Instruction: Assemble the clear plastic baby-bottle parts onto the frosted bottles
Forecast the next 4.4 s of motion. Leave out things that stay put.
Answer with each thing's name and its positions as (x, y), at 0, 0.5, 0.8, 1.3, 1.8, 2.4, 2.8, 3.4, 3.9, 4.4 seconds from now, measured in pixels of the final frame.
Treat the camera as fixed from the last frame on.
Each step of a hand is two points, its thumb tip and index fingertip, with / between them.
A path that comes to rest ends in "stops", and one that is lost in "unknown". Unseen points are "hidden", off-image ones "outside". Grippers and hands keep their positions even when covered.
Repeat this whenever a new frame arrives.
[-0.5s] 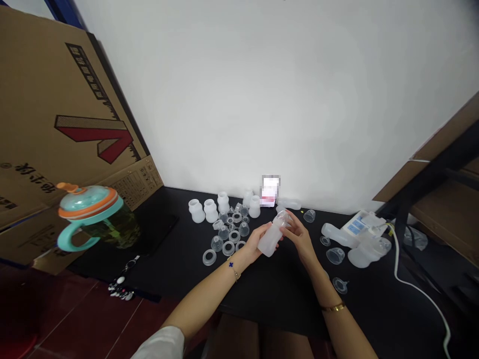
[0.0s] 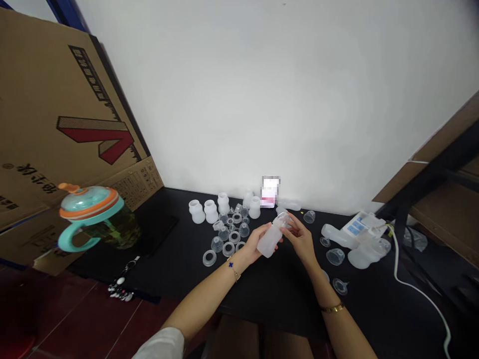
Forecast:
left hand: (270, 223)/(280, 229) (270, 223)/(278, 228) (275, 229)/(273, 216) (276, 231)/(270, 213) (275, 229)/(266, 212) (271, 226)/(262, 212) (268, 222)/(261, 209) (265, 223)/(259, 217) (265, 225)/(259, 219) (269, 228)/(258, 216)
right hand: (281, 229)/(286, 212) (280, 229)/(285, 212) (280, 227)/(280, 213) (269, 240)/(273, 215) (270, 238)/(273, 218) (271, 237)/(274, 218) (274, 238)/(272, 219) (271, 243)/(269, 223) stops

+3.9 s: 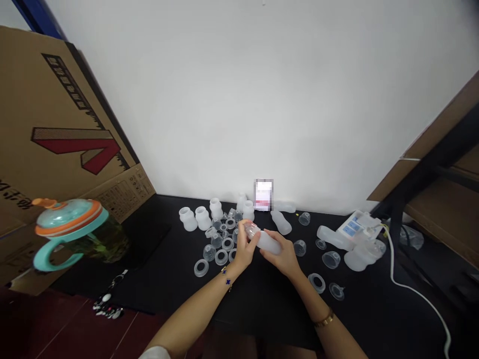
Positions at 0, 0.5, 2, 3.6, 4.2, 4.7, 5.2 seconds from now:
frosted baby bottle with clear cap: (264, 239) (262, 241) (260, 237) (278, 229) (279, 227) (277, 228) (292, 229)
left hand: (258, 231)/(252, 224) (262, 234)/(251, 222) (265, 234)/(252, 217) (274, 248)/(266, 219) (275, 248)/(273, 225) (276, 251)/(272, 227) (279, 259)/(280, 234)
right hand: (263, 250)/(262, 232) (261, 251)/(261, 231) (258, 248)/(262, 228) (271, 236)/(278, 223) (283, 231)/(281, 218) (279, 235)/(280, 220) (285, 231)/(292, 223)

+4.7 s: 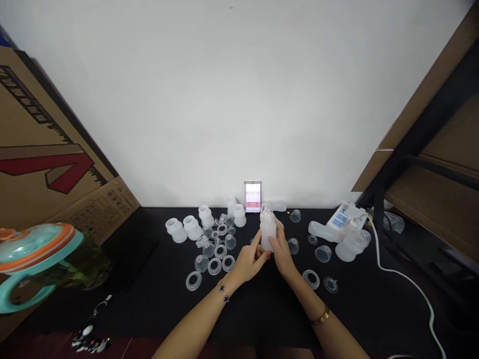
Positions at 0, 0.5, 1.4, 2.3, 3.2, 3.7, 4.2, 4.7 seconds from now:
frosted baby bottle with clear cap: (268, 228) (282, 228) (317, 218) (306, 221) stops
left hand: (269, 251)/(263, 228) (272, 259)/(271, 234) (273, 260)/(275, 237) (275, 264)/(281, 247) (275, 264)/(279, 258) stops
right hand: (270, 235)/(271, 220) (275, 231)/(282, 222) (311, 216)/(324, 208) (300, 217)/(311, 212) (314, 215)/(317, 206) (315, 231)/(313, 220) (314, 233)/(313, 222) (315, 232)/(315, 218)

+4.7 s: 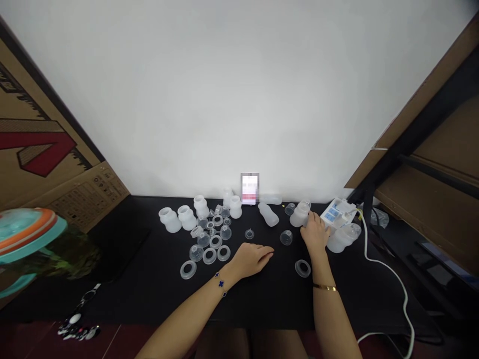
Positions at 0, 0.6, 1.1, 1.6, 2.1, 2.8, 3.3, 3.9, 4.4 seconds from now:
open frosted bottle body: hidden (314, 217) (320, 211) (316, 207) (251, 226) (253, 221) (258, 227) (258, 230) (253, 224)
left hand: (271, 255)/(273, 251) (271, 255)/(273, 252) (271, 255)/(274, 252) (272, 252)/(275, 245) (245, 221)/(252, 225) (254, 224)/(253, 219) (259, 236)/(257, 221) (259, 239)/(261, 221) (257, 227)/(253, 227)
right hand: (309, 225)/(309, 212) (309, 218)/(314, 207) (313, 209)/(327, 201) (302, 217)/(325, 210) (253, 244)/(254, 237) (252, 233)/(258, 220) (251, 234)/(261, 222) (253, 233)/(262, 224) (252, 233)/(256, 224)

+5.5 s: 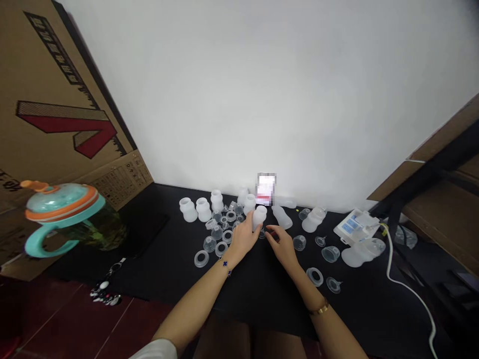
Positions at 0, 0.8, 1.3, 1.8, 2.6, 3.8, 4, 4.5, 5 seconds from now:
clear silicone nipple: (262, 234) (262, 233) (268, 229) (271, 231) (268, 222) stops
left hand: (260, 224)/(254, 213) (259, 223)/(252, 212) (260, 223)/(253, 211) (273, 236)/(269, 226) (266, 225)/(266, 223) (265, 225)/(265, 228) (266, 226)/(266, 228) (265, 226)/(267, 230) (266, 225)/(268, 225)
right hand: (267, 232)/(265, 227) (266, 231)/(263, 232) (273, 226)/(271, 228) (279, 226)/(277, 229) (271, 229)/(270, 229) (276, 229)/(272, 229) stops

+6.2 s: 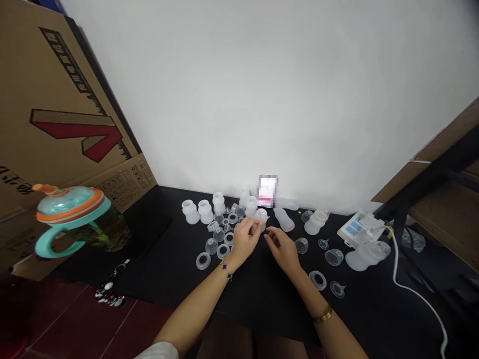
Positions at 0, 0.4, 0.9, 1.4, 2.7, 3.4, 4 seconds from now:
clear silicone nipple: (262, 219) (261, 218) (267, 220) (271, 221) (277, 232) stops
left hand: (261, 223)/(262, 227) (261, 223)/(261, 225) (263, 226)/(264, 228) (265, 227)/(267, 228) (274, 235)/(276, 238) (275, 235)/(275, 237) (273, 232)/(272, 235)
right hand: (267, 235)/(266, 231) (247, 264)/(246, 254) (275, 230)/(278, 223) (282, 226)/(287, 217) (287, 221)/(278, 221) (283, 223)/(275, 224) (282, 224)/(275, 225)

